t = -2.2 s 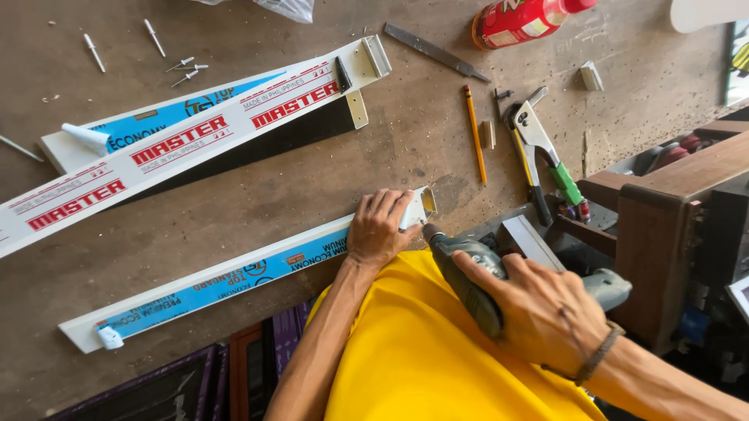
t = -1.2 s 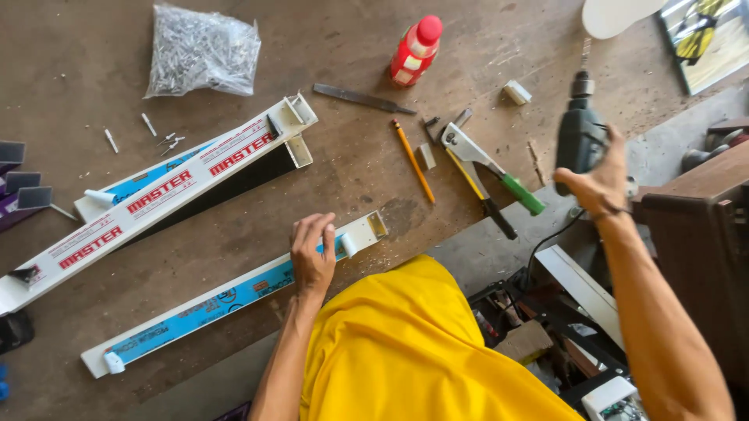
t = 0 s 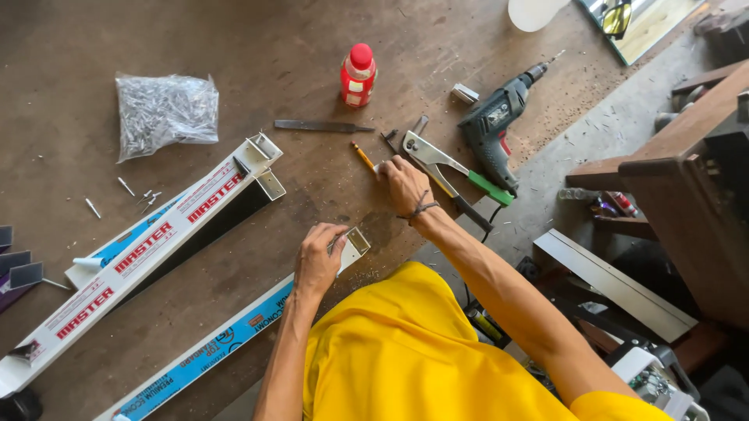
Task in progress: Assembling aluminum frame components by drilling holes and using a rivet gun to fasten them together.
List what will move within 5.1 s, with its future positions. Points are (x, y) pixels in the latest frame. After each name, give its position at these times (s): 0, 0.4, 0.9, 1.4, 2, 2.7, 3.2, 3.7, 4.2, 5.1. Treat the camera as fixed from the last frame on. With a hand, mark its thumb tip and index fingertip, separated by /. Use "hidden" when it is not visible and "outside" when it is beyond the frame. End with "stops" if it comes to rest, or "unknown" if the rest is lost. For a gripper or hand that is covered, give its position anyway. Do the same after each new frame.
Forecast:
white aluminum tube with blue label: (234, 333) (239, 328) (290, 308) (269, 300) (253, 316) (258, 310) (235, 324) (231, 323) (233, 323) (226, 325)
orange pencil: (366, 160) (366, 160) (366, 160) (366, 160) (366, 160) (376, 157) (405, 241) (386, 262) (368, 256) (364, 250)
small aluminum angle bracket: (382, 170) (364, 233) (368, 245) (359, 233) (357, 233) (358, 232) (358, 234) (357, 233) (356, 234) (351, 238)
left hand: (344, 236)/(348, 227) (340, 265)/(356, 218) (344, 273)/(361, 252) (335, 259)/(353, 238) (336, 255)/(349, 236) (336, 257)/(351, 237) (338, 254)/(353, 240) stops
right hand: (382, 177)/(385, 172) (369, 235)/(364, 225) (362, 259)/(361, 254) (353, 252)/(354, 252) (359, 247)/(354, 246) (393, 180)/(402, 168) (378, 236)/(380, 228) (363, 248)/(355, 247) (350, 252)/(350, 247) (347, 247)/(343, 239)

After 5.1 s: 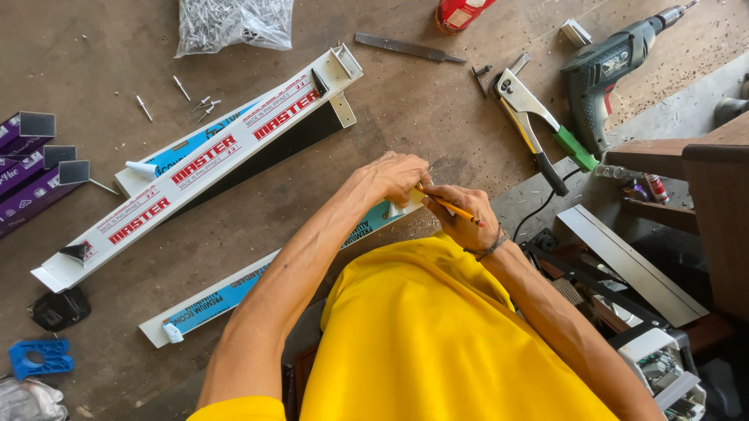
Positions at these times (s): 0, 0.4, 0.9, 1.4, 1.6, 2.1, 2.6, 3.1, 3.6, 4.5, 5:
dark green electric drill: (604, 66) (604, 66) (604, 66) (604, 66) (604, 66) (604, 66) (604, 66) (604, 66) (604, 66) outside (532, 279)
white aluminum tube with blue label: (287, 262) (284, 263) (286, 263) (288, 263) (288, 263) (283, 264) (266, 293) (263, 280) (248, 250) stops
orange pencil: (448, 206) (444, 205) (460, 219) (455, 221) (453, 223) (434, 208) (481, 187) (470, 173) (464, 121) stops
small aluminum angle bracket: (419, 189) (420, 190) (427, 189) (427, 190) (427, 189) (421, 183) (454, 171) (436, 185) (438, 173) (427, 233) (417, 239)
left hand: (404, 200)/(418, 192) (404, 203)/(415, 194) (403, 200)/(417, 192) (401, 200)/(419, 191) (402, 201)/(420, 190) (400, 206)/(421, 178) (375, 247)/(387, 212) (365, 245)/(368, 205) (422, 183)/(425, 171) (420, 237)/(419, 231) (416, 242)/(415, 239)
right hand: (427, 200)/(423, 191) (425, 197)/(422, 193) (438, 214)/(433, 208) (434, 214)/(429, 207) (435, 215)/(428, 208) (425, 198)/(428, 205) (463, 172)/(468, 187) (455, 171)/(454, 169) (506, 103)/(518, 76) outside/(734, 118) (545, 310)/(533, 255)

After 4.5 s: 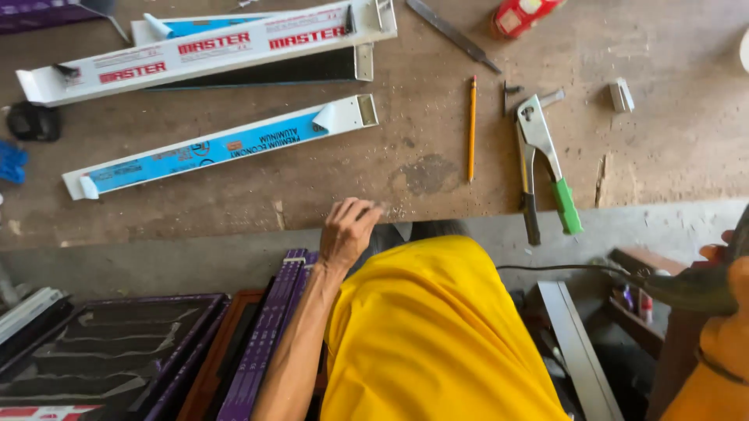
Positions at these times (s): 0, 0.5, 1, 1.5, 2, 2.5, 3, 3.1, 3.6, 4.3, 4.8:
dark green electric drill: (720, 275) (445, 287) (401, 277) (398, 274) (394, 267) (387, 256) (381, 255) (378, 257) (382, 255) (379, 269) (373, 270)
small aluminum angle bracket: (380, 208) (369, 210) (365, 210) (368, 209) (367, 208) (364, 207) (363, 207) (363, 208) (364, 207) (358, 204) (357, 204)
left hand: (375, 213)/(377, 206) (370, 216)/(370, 212) (376, 215)/(373, 213) (377, 216)/(373, 211) (376, 215)/(372, 212) (368, 215)/(366, 211) stops
right hand: (726, 258)/(717, 235) (442, 320)/(457, 266) (397, 312)/(411, 260) (391, 310)/(407, 255) (389, 302)/(402, 248) (385, 284)/(393, 227) (381, 291)/(386, 226) (378, 291)/(384, 226) (380, 288)/(387, 225) (375, 309)/(386, 241) (372, 318)/(375, 242)

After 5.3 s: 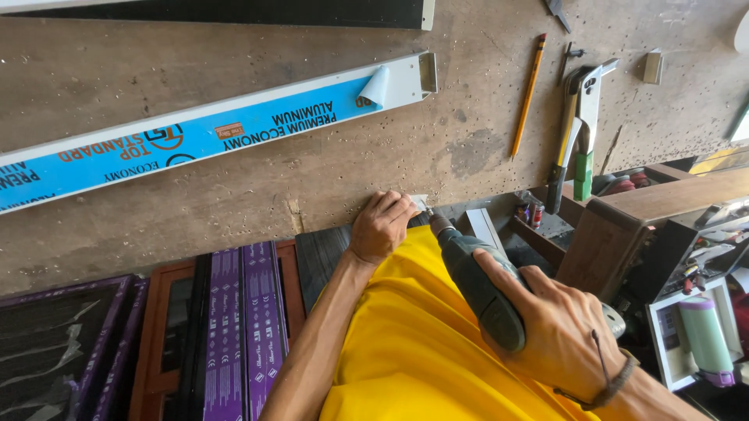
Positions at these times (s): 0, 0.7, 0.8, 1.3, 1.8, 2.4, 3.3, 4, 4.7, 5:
dark green electric drill: (485, 283) (487, 281) (484, 282) (541, 306) (585, 289) (555, 300) (510, 285) (504, 283) (483, 283) (481, 283)
small aluminum angle bracket: (418, 202) (420, 202) (420, 202) (421, 204) (336, 231) (416, 197) stops
left hand: (416, 206)/(415, 204) (418, 205)/(416, 206) (418, 205)/(417, 205) (420, 207)/(416, 207) (348, 234)/(343, 230) (414, 200)/(410, 196) stops
right hand: (487, 328)/(479, 251) (500, 329)/(475, 253) (495, 321)/(472, 253) (546, 339)/(542, 267) (577, 323)/(593, 261) (552, 333)/(562, 277) (513, 318)/(516, 259) (503, 317)/(509, 254) (488, 321)/(485, 250) (480, 321)/(481, 247)

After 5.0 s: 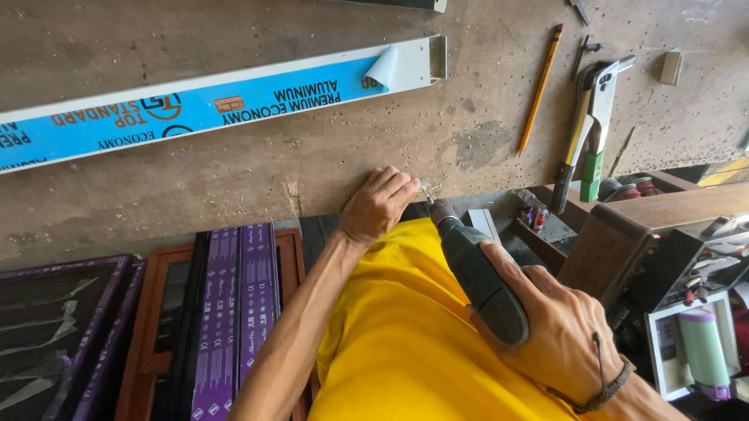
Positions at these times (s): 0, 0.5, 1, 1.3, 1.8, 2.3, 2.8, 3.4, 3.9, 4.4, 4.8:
dark green electric drill: (482, 278) (476, 280) (473, 284) (472, 283) (476, 281) (480, 277) (485, 275) (486, 273) (484, 275) (483, 270) (531, 296)
right hand: (479, 317)/(484, 242) (478, 326)/(480, 247) (470, 327)/(471, 250) (471, 327)/(471, 250) (472, 319)/(468, 249) (488, 327)/(475, 244) (494, 309)/(472, 244) (492, 311)/(463, 250) (502, 309)/(463, 251) (508, 304)/(463, 246) (535, 333)/(533, 263)

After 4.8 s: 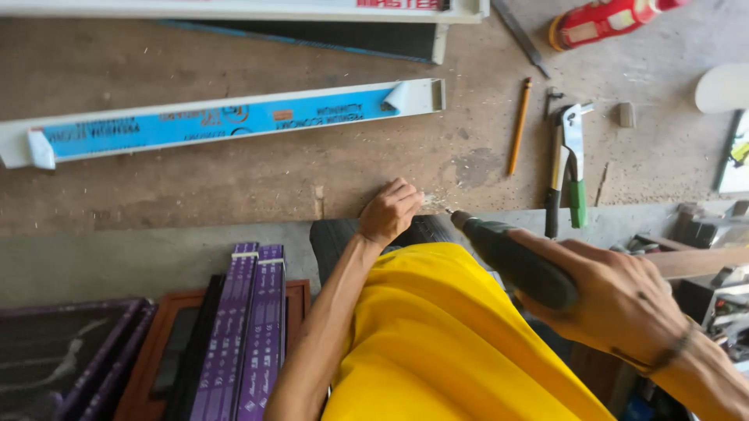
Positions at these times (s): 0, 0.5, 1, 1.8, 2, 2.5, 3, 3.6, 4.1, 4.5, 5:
dark green electric drill: (517, 262) (673, 202) (647, 159) stops
white aluminum tube with blue label: (222, 122) (222, 122) (222, 122) (251, 118) (301, 153) (329, 165) (341, 176) (357, 159) stops
small aluminum angle bracket: (424, 199) (329, 236) (320, 257) (566, 171) (556, 160) (470, 167) (478, 175) (488, 192) (505, 171) (491, 130) (491, 130)
left hand: (420, 198)/(421, 202) (334, 243)/(332, 237) (313, 265)/(324, 244) (407, 132)/(416, 82) (431, 165)/(437, 137) (456, 184)/(498, 155) (467, 188)/(487, 152) outside outside outside outside
right hand: (525, 297)/(516, 234) (663, 226)/(700, 191) (624, 183)/(679, 154) (569, 174)/(570, 171) (562, 167)/(567, 162) (470, 178)/(476, 180) (470, 185)/(478, 183) (482, 187)/(492, 192) (509, 177)/(513, 184) (504, 137)/(510, 133) (563, 157)/(582, 142)

